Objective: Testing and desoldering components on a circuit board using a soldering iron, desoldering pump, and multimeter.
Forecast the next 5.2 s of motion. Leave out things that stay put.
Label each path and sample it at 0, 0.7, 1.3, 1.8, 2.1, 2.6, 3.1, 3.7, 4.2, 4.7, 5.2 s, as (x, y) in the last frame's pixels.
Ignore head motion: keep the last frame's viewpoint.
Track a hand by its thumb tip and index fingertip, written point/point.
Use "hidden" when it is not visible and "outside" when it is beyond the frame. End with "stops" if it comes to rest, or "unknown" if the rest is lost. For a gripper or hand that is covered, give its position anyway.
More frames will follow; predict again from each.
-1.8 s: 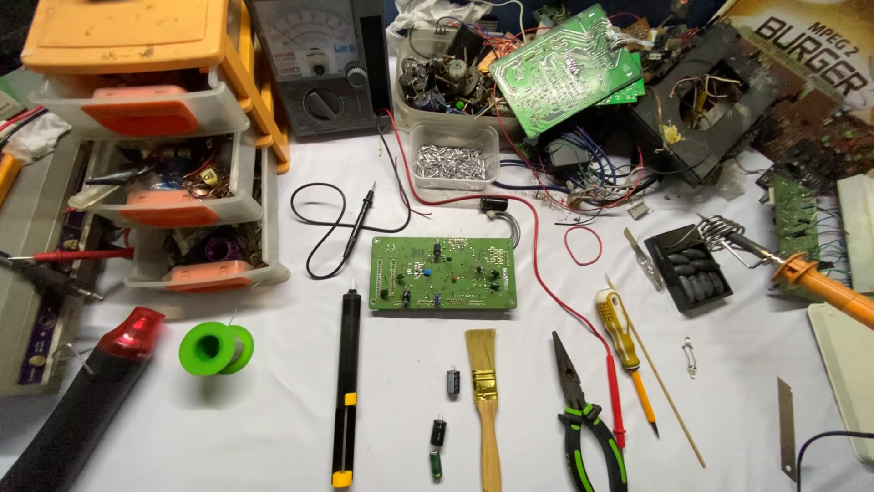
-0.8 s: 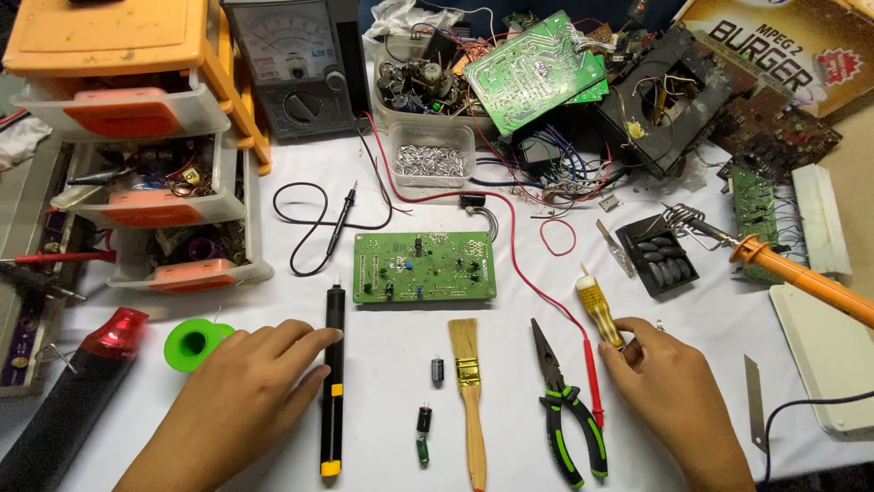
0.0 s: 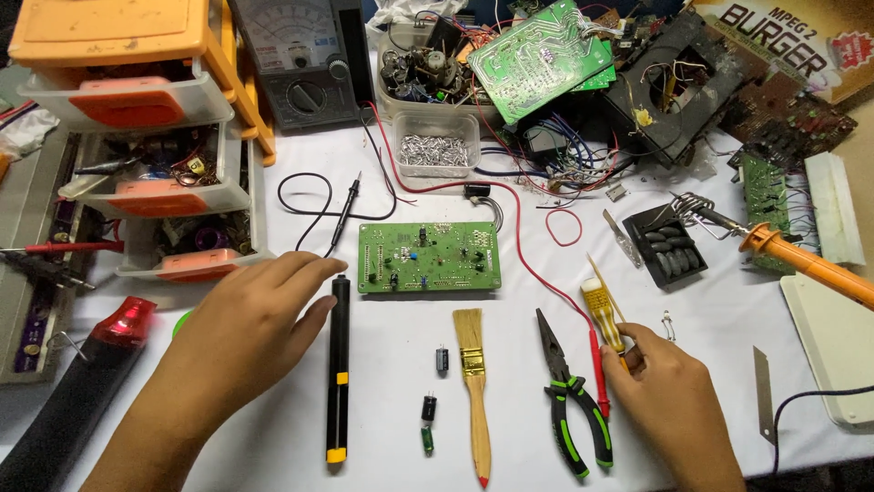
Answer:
red multimeter probe: (598, 369) (593, 334) (590, 277) (553, 192) (551, 199) (548, 202) (547, 203) (531, 209) (523, 214) stops
black multimeter probe: (345, 210) (345, 210) (345, 210) (350, 193) (334, 191) (307, 184) (330, 147) (403, 195) stops
left hand: (328, 307)/(338, 273) (321, 403)/(364, 391) (327, 309)/(345, 281) (326, 230)/(330, 222) (302, 203)/(308, 197) (325, 205)/(334, 195) (336, 154)/(350, 130) (425, 207)/(417, 196) (423, 213)/(419, 205) stops
right hand: (609, 354)/(613, 334) (589, 368)/(578, 349) (591, 283)/(584, 250) (563, 187)/(553, 182) (556, 197)/(548, 189) (557, 202)/(552, 191) (538, 208)/(544, 197) (519, 218)/(526, 206) (508, 224)/(511, 212) stops

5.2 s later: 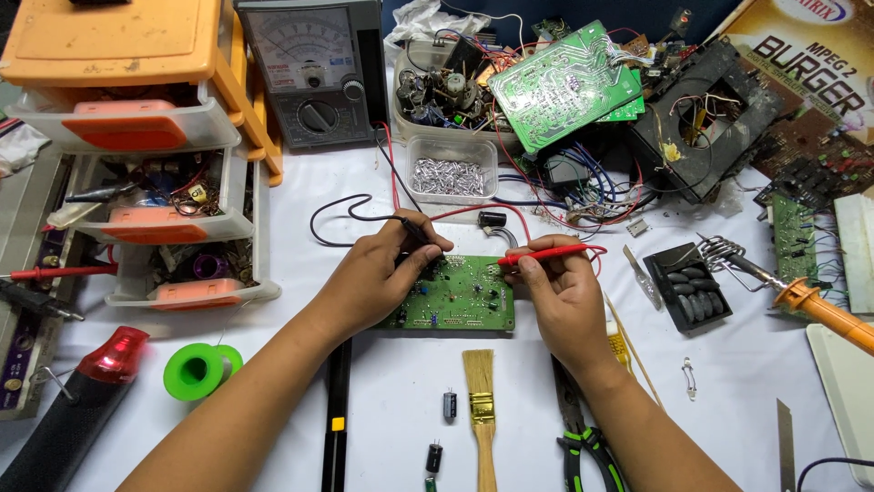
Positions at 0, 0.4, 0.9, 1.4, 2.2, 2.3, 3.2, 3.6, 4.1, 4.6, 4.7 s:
red multimeter probe: (544, 253) (528, 259) (524, 261) (525, 259) (522, 264) (521, 264) (525, 252) (522, 252) (521, 254) (542, 253) (548, 256)
right hand: (525, 262)/(529, 248) (509, 269)/(512, 257) (506, 270)/(509, 259) (506, 269)/(508, 259) (506, 270)/(507, 258) (507, 270)/(508, 259) (504, 260)/(503, 250) (504, 261)/(503, 252) (505, 263)/(506, 253) (522, 260)/(524, 250) (529, 260)/(533, 252)

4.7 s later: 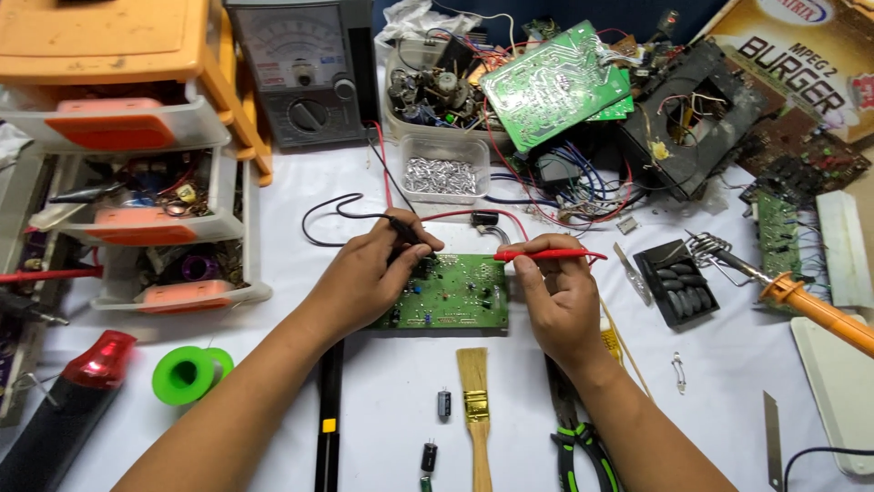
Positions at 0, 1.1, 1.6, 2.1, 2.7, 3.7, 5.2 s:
red multimeter probe: (542, 254) (545, 260) (541, 265) (538, 267) (536, 266) (535, 268) (515, 291)
right hand: (523, 259)/(526, 250) (524, 267)/(525, 261) (522, 274)/(525, 265) (517, 277)/(522, 270) (515, 277)/(520, 268) (513, 278)/(518, 268) (491, 302)/(491, 293)

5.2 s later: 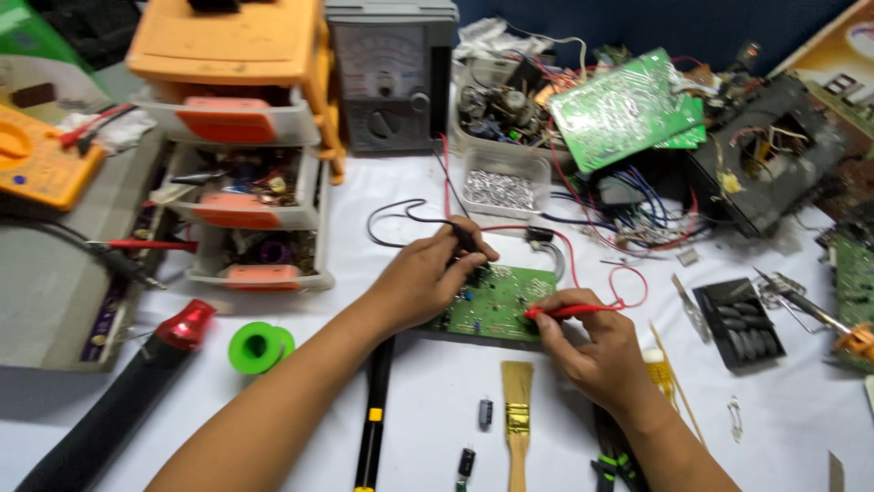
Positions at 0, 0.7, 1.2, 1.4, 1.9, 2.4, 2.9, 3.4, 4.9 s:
red multimeter probe: (567, 310) (568, 308) (568, 309) (566, 308) (582, 301) (575, 303) (573, 304) stops
right hand: (541, 319)/(542, 309) (545, 317)/(544, 311) (542, 315)/(546, 305) (542, 316)/(546, 304) (558, 307)/(563, 301) (555, 311)/(560, 303) (552, 310)/(556, 303) (547, 311)/(549, 308) (544, 314)/(544, 310)

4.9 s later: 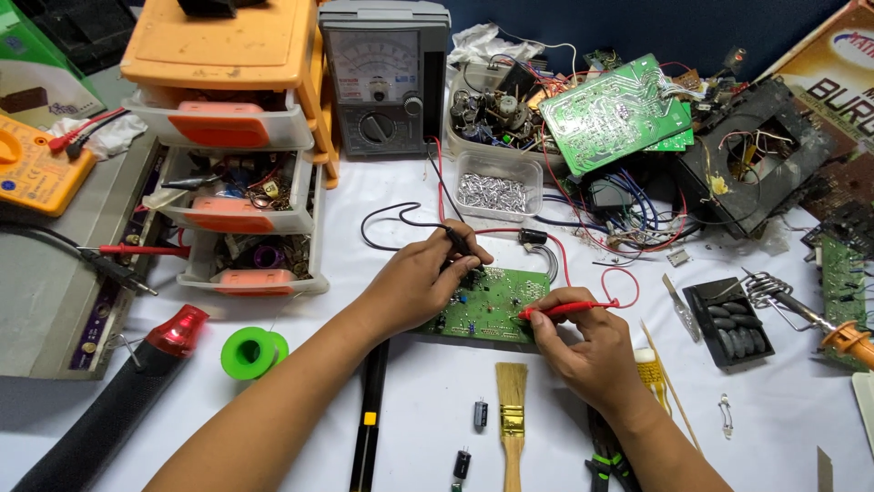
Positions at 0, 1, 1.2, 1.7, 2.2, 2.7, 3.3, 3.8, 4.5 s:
right hand: (537, 316)/(537, 312) (538, 315)/(537, 312) (538, 316)/(537, 314) (537, 316)/(537, 312) (537, 315)/(537, 310) (544, 310)/(550, 302) stops

